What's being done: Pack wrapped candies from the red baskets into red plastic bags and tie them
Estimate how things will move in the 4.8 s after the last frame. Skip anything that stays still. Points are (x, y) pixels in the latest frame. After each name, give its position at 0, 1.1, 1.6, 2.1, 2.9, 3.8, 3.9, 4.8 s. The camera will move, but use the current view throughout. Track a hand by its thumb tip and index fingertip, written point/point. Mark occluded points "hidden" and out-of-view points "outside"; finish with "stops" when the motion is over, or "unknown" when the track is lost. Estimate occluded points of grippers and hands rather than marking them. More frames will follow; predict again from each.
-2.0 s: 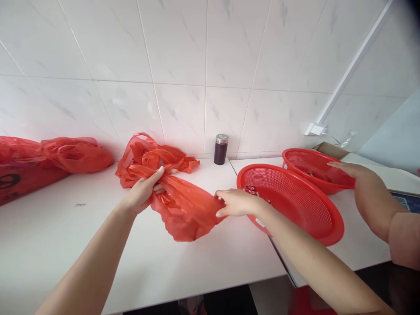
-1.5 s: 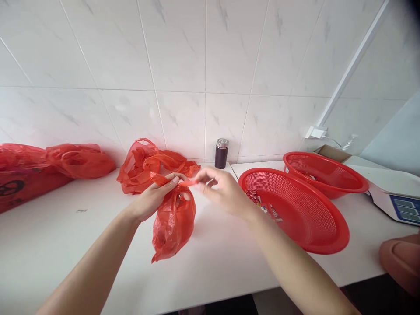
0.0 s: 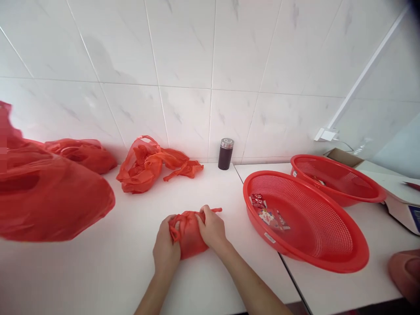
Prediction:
small knotted red plastic bag of candies: (191, 234) (197, 235) (191, 234) (197, 241) (199, 241) (60, 294) (58, 292) (49, 279)
left hand: (178, 224)/(179, 218) (185, 214)/(190, 211) (167, 225)/(172, 228) (198, 221)/(195, 218) (196, 224)/(193, 227) (55, 269)/(43, 276) unknown
right hand: (198, 215)/(200, 218) (195, 209)/(198, 211) (207, 198)/(205, 207) (201, 212)/(197, 212) (204, 207)/(200, 210) (205, 210)/(205, 213) (205, 210)/(205, 213) (158, 193)/(151, 180)

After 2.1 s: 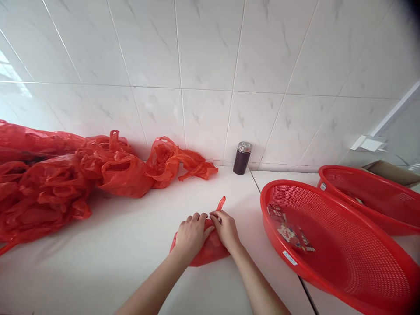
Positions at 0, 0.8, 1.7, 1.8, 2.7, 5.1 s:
small knotted red plastic bag of candies: (207, 245) (209, 245) (85, 272) (84, 271) (74, 261) (74, 261)
open red plastic bag with loop handle: (164, 162) (164, 162) (164, 162) (164, 162) (165, 160) (203, 166)
stuffed red plastic bag: (59, 188) (59, 188) (59, 188) (59, 188) (59, 188) (143, 157)
stuffed red plastic bag: (125, 176) (125, 176) (125, 176) (125, 176) (124, 169) (178, 160)
left hand: (209, 225)/(206, 222) (207, 228)/(204, 231) (83, 249)/(74, 254) unknown
right hand: (213, 216)/(209, 215) (216, 211)/(212, 214) (218, 215)/(217, 217) (217, 215)/(216, 217) (172, 191)/(167, 178) (165, 195)/(161, 183)

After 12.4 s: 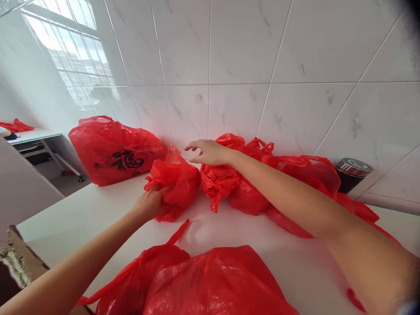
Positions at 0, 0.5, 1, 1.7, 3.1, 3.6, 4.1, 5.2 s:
open red plastic bag with loop handle: (303, 182) (303, 182) (303, 182) (303, 182) (271, 182) (292, 182) (312, 183) (305, 187)
empty flat red plastic bag: (348, 208) (348, 208) (348, 208) (348, 208) (348, 208) (348, 208) (348, 208) outside
rounded red plastic bag with handles: (217, 284) (217, 284) (217, 284) (217, 284) hidden (255, 183) (264, 168) (263, 174)
loose stuffed red plastic bag: (175, 186) (175, 156) (162, 155) stops
stuffed red plastic bag: (220, 172) (222, 161) (199, 166) (193, 161) (186, 158) stops
stuffed red plastic bag: (253, 179) (253, 179) (253, 179) (234, 169) (219, 163) stops
left hand: (171, 202)/(171, 183) (180, 166)/(176, 153) (197, 181)/(192, 167) (198, 164)/(185, 149) unknown
right hand: (191, 161)/(185, 152) (222, 180)/(210, 171) (196, 167)/(192, 163) (230, 179)/(223, 177) (250, 205)/(250, 201) unknown

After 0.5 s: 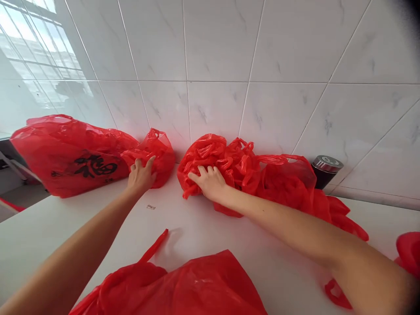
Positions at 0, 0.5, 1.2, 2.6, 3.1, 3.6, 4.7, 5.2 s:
small knotted red plastic bag of candies: (121, 287) (121, 287) (121, 287) (121, 287) (121, 287) (121, 287) (121, 287) (80, 256)
open red plastic bag with loop handle: (286, 182) (286, 182) (286, 182) (246, 183) (265, 183) (285, 182) (285, 187) (285, 187)
empty flat red plastic bag: (323, 214) (323, 214) (323, 214) (323, 214) (323, 214) (323, 214) outside outside
rounded red plastic bag with handles: (203, 287) (203, 287) (203, 287) hidden (235, 185) (244, 169) (245, 176) (245, 176)
loose stuffed red plastic bag: (152, 160) (137, 160) stops
stuffed red plastic bag: (202, 164) (178, 171) (173, 165) (165, 162) stops
stuffed red plastic bag: (238, 175) (238, 175) (214, 173) (200, 166) stops
left hand: (157, 172)/(153, 156) (174, 188)/(168, 173) (176, 168)/(162, 153) unknown
right hand: (202, 185)/(189, 176) (172, 172)/(169, 168) (211, 183)/(205, 181) (233, 209)/(233, 204) unknown

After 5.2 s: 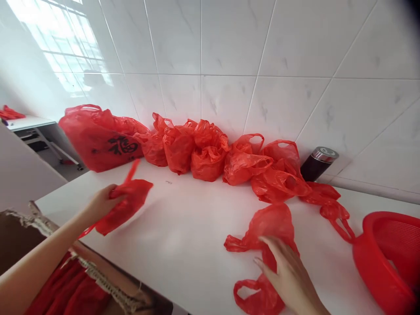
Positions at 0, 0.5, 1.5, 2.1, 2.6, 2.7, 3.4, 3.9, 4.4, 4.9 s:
small knotted red plastic bag of candies: (125, 205) (121, 197) (121, 197) (121, 197) hidden hidden hidden hidden hidden hidden
empty flat red plastic bag: (266, 245) (271, 257) (286, 249) (314, 299) (297, 299) (296, 299) outside outside outside (298, 307)
large red candy packet with colorful print: hidden outside outside outside outside outside outside (346, 249) (378, 268) (286, 286)
left hand: (129, 196)/(121, 196) (152, 190)/(147, 178) (244, 224)/(249, 221) outside/(261, 311) (231, 248)/(244, 249) (244, 259)/(249, 253) (264, 266)/(257, 248) (262, 277)/(258, 264) (265, 275)/(261, 260) (262, 281)/(245, 250)
right hand: (259, 257)/(259, 238) (278, 253)/(271, 242) (347, 293)/(322, 251) (353, 263)/(340, 248) outside/(334, 313) outside/(332, 269) (411, 313)/(395, 283) (356, 261)/(349, 232) outside/(407, 260) (319, 309)/(294, 265)

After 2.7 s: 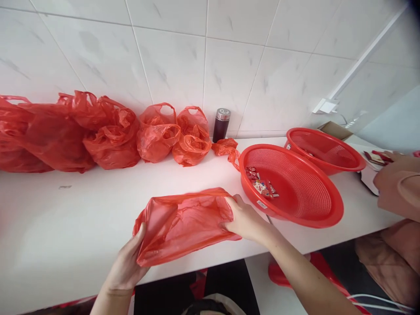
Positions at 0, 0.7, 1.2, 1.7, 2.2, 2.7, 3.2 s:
empty flat red plastic bag: (186, 227) (196, 235) (196, 242) (197, 233) (183, 231) (191, 237) (193, 231)
large red candy packet with colorful print: (261, 187) (261, 187) (237, 179) (220, 180) (194, 221) (168, 219) (168, 219)
small red and white candy packet: (272, 190) (272, 190) (272, 190) (272, 190) (272, 190) (250, 185) (232, 182)
left hand: (147, 222)/(155, 215) (162, 218)/(165, 208) (161, 227)/(166, 219) (165, 224)/(170, 215) (158, 230)/(153, 214) (165, 232)/(159, 215) (164, 224)/(158, 213)
right hand: (224, 224)/(220, 195) (245, 197)/(245, 186) (239, 183)/(237, 168) (234, 184)/(227, 170) (210, 223)/(197, 205) (245, 187)/(245, 176) (231, 171)/(222, 169)

